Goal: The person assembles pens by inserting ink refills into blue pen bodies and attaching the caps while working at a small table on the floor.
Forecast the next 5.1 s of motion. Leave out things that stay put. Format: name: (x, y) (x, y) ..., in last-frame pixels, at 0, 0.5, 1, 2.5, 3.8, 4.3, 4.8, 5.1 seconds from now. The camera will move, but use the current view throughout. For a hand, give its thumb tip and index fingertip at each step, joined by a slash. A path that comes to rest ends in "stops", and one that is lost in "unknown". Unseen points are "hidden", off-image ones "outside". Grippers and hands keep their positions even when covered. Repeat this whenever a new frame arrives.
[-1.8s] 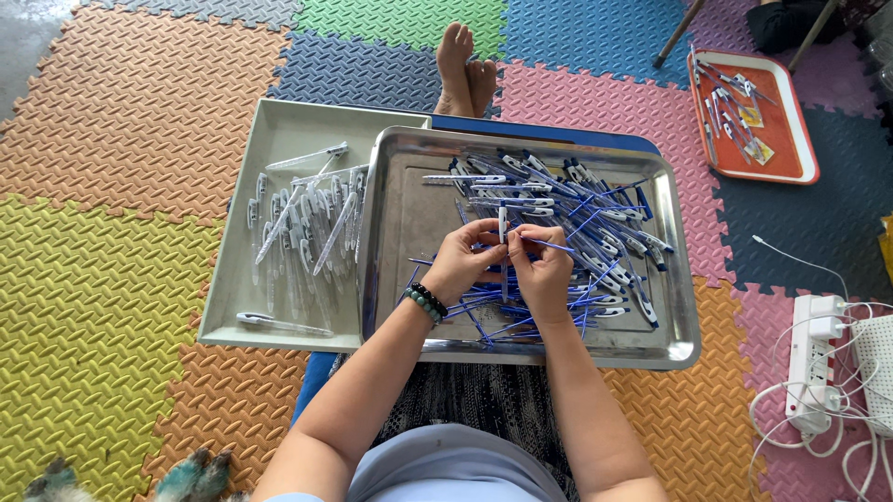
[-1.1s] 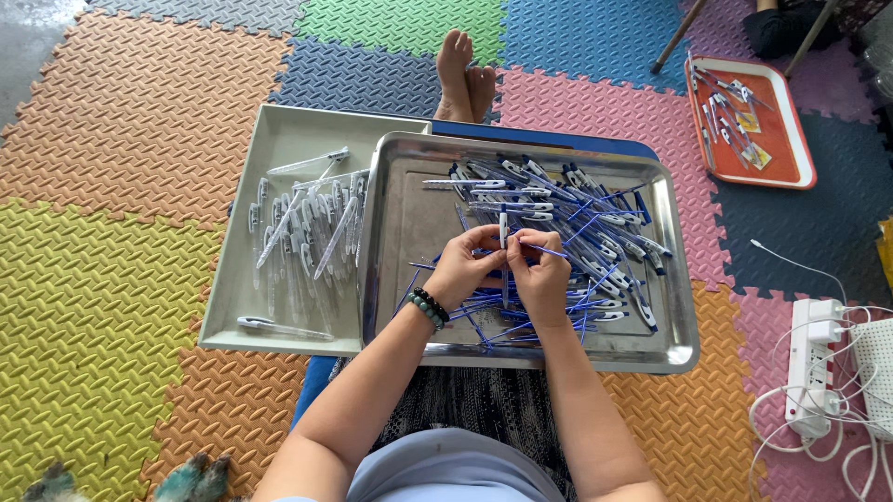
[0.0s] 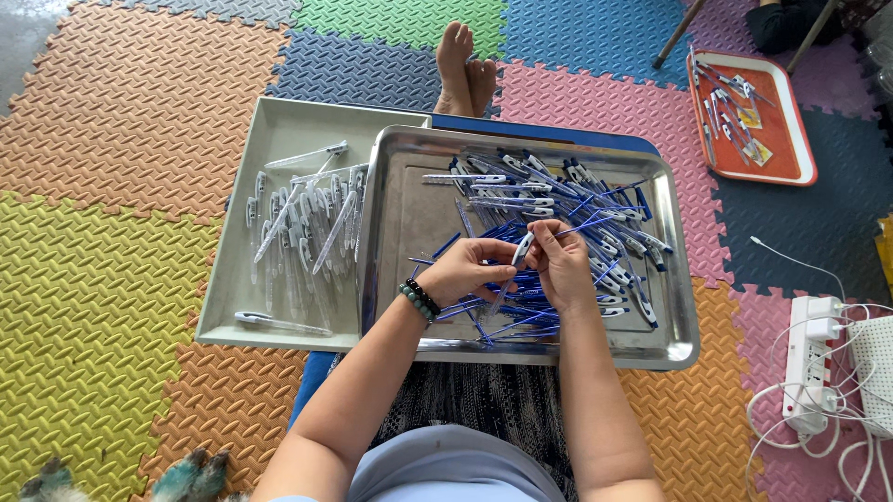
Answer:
blue ink refill: (579, 227) (610, 229) (621, 235) (610, 230) (597, 223) (568, 238) (542, 249) (542, 249)
clear pen with white clip: (512, 271) (505, 287) (477, 282) (464, 276) hidden hidden hidden hidden
clear pen with white clip: (466, 222) (466, 222) (466, 222) (466, 222) (476, 255) (488, 244) (489, 251) (488, 252)
left hand: (518, 275)/(524, 253) (509, 287)/(528, 251) (484, 275)/(511, 240) (500, 262)/(500, 264) (475, 248)/(481, 253) (495, 240)/(493, 207) (497, 250)/(497, 219) (498, 249)/(498, 219)
right hand: (537, 223)/(530, 228) (587, 212)/(571, 212) (597, 213)/(585, 221) (573, 213)/(559, 222) (561, 219)/(562, 222) (523, 228)/(535, 228) (501, 241)/(514, 241) (501, 240)/(513, 241)

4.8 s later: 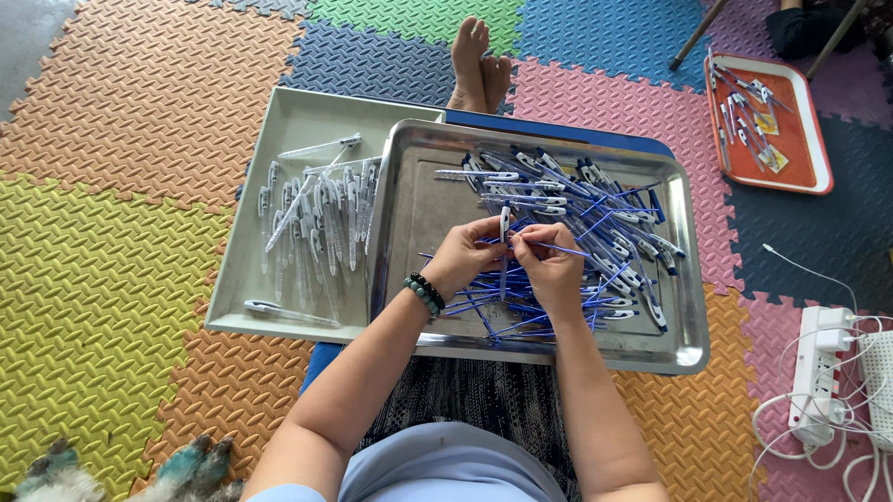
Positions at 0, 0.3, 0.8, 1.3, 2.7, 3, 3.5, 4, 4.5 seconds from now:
blue ink refill: (555, 248) (555, 248) (552, 248) (551, 250) (606, 248) (606, 248) (570, 241) (591, 240) (586, 240)
clear pen with white clip: (504, 248) (504, 248) (503, 249) (502, 250) (504, 280) (494, 259) (494, 302) (482, 235) (490, 236)
left hand: (509, 247)/(510, 217) (510, 247)/(511, 217) (510, 247)/(509, 217) (507, 247)/(507, 219) (508, 271)/(524, 240) (493, 249)/(506, 226) (500, 291)/(525, 268) (515, 262)/(490, 254) (507, 261)/(500, 261)
right hand: (514, 238)/(527, 239) (514, 237)/(526, 239) (511, 236)/(523, 240) (510, 239)/(521, 241) (580, 214)/(569, 216) (568, 212)/(572, 208) (526, 230)/(515, 242) (539, 221)/(535, 228) (533, 221)/(530, 227)

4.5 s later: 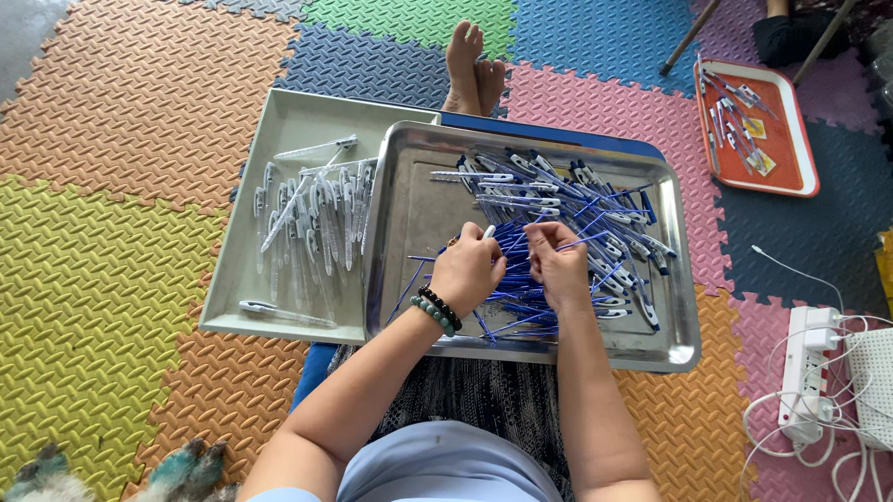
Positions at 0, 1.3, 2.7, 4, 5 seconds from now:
blue ink refill: (580, 241) (595, 227) (554, 253) (585, 247) (571, 240)
clear pen with white clip: (473, 176) (468, 175) (502, 246) (516, 270) (501, 292)
left hand: (503, 262)/(495, 262) (451, 193)/(468, 171) (510, 255)/(504, 219) (518, 287)/(525, 259) (505, 288)/(522, 236)
right hand: (528, 223)/(525, 229) (558, 221)/(556, 220) (508, 237)/(524, 241) (541, 224)/(528, 229) (518, 231)/(513, 249)

